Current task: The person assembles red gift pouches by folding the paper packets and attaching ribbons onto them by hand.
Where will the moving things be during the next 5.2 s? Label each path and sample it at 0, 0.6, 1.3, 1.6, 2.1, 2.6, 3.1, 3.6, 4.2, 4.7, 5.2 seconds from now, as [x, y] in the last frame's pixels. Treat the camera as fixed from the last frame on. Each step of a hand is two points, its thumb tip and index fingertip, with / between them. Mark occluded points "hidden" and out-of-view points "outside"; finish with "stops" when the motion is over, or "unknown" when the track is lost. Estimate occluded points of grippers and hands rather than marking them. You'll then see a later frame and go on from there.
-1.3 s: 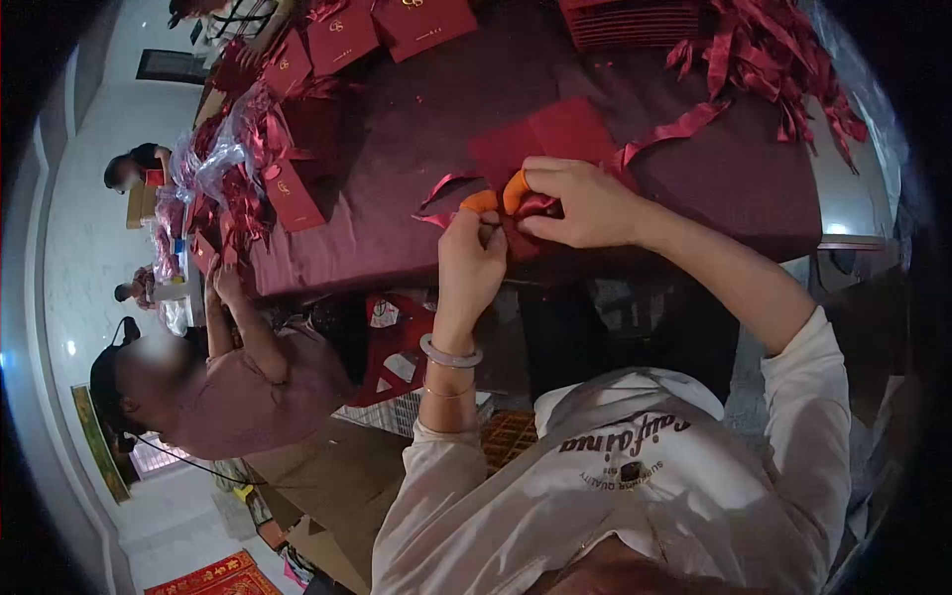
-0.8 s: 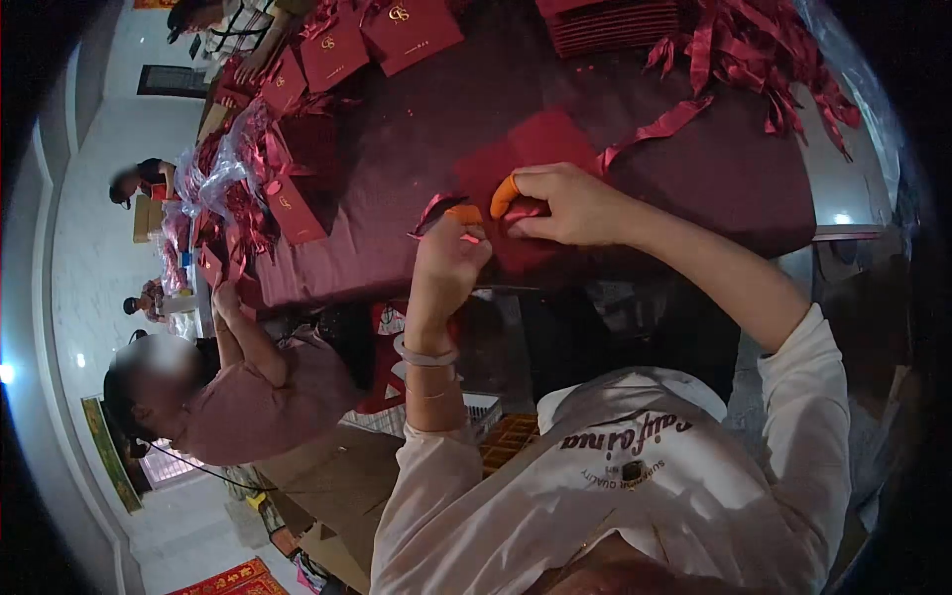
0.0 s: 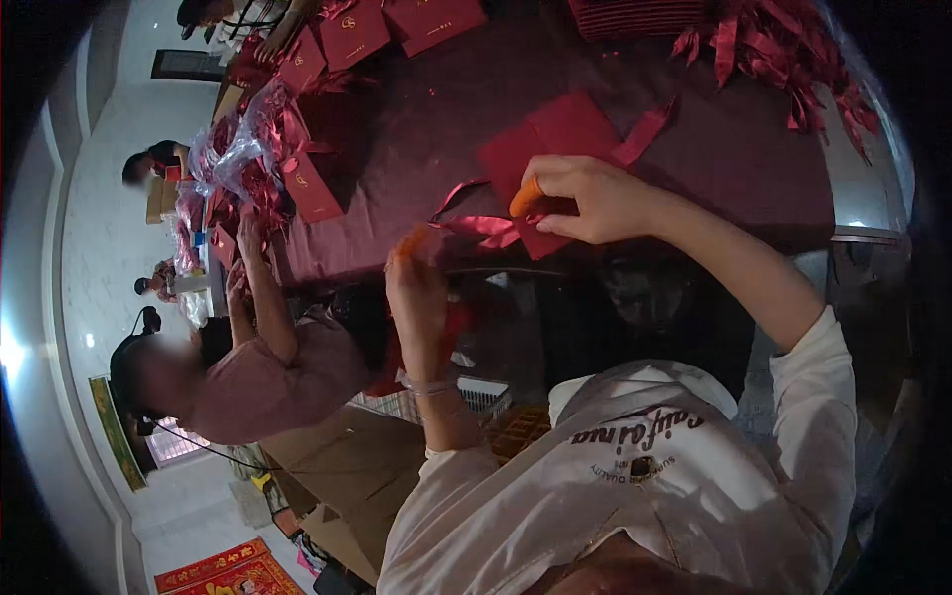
red satin ribbon: [491, 229] [600, 176] [627, 160] [637, 156] [599, 164] [575, 177] [565, 189] [562, 185] [549, 192] [548, 198] [538, 209]
left hand: [434, 252]/[426, 235] [528, 192]/[484, 170] [526, 195]/[490, 183] [522, 196]/[492, 185] [513, 200]/[487, 186] [520, 189]/[486, 176] [490, 171]/[483, 157] [497, 176]/[484, 156] [506, 183]/[485, 159] [508, 188]/[482, 163] [508, 190]/[479, 163]
right hand: [547, 226]/[525, 209] [625, 107]/[648, 92] [679, 73]/[672, 53] [715, 78]/[700, 54] [655, 83]/[635, 54] [524, 117]/[517, 111] [519, 124]/[516, 118] [518, 118]/[516, 111] [515, 119]/[511, 107] [518, 156]/[512, 145] [519, 167]/[511, 159]

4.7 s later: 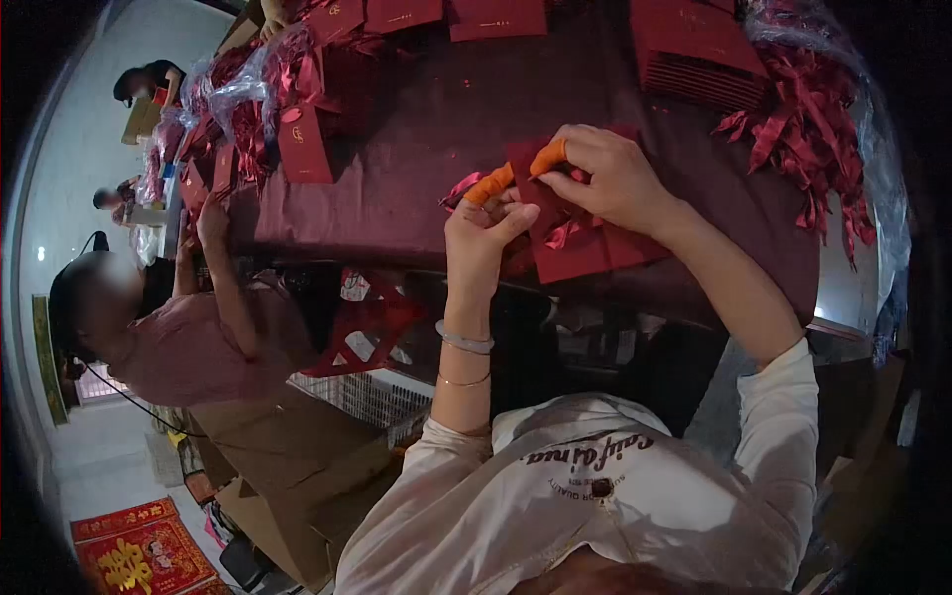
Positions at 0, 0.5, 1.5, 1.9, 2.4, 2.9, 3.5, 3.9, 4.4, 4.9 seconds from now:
red paper gift bag: [586, 211] [585, 212] [590, 212] [596, 217] [596, 220] [605, 221] stops
red satin ribbon: [570, 228] [559, 237] [567, 236] [567, 238] [573, 231] [581, 230] [571, 235] [577, 235] [507, 229] [496, 225]
left hand: [532, 207]/[509, 173] [530, 209]/[506, 173] [538, 212]/[516, 177] [542, 211]/[522, 178] [544, 211]/[525, 178] [530, 197]/[527, 174] [525, 188]/[523, 186] [520, 207]/[518, 200] [450, 230]/[452, 234] [415, 218]/[408, 215]
right hand: [552, 178]/[549, 166] [551, 190]/[548, 179] [565, 178]/[563, 169] [567, 192]/[567, 183] [554, 179]/[556, 167] [557, 171]/[555, 167] [553, 185]/[545, 171] [552, 175]/[538, 164] stops

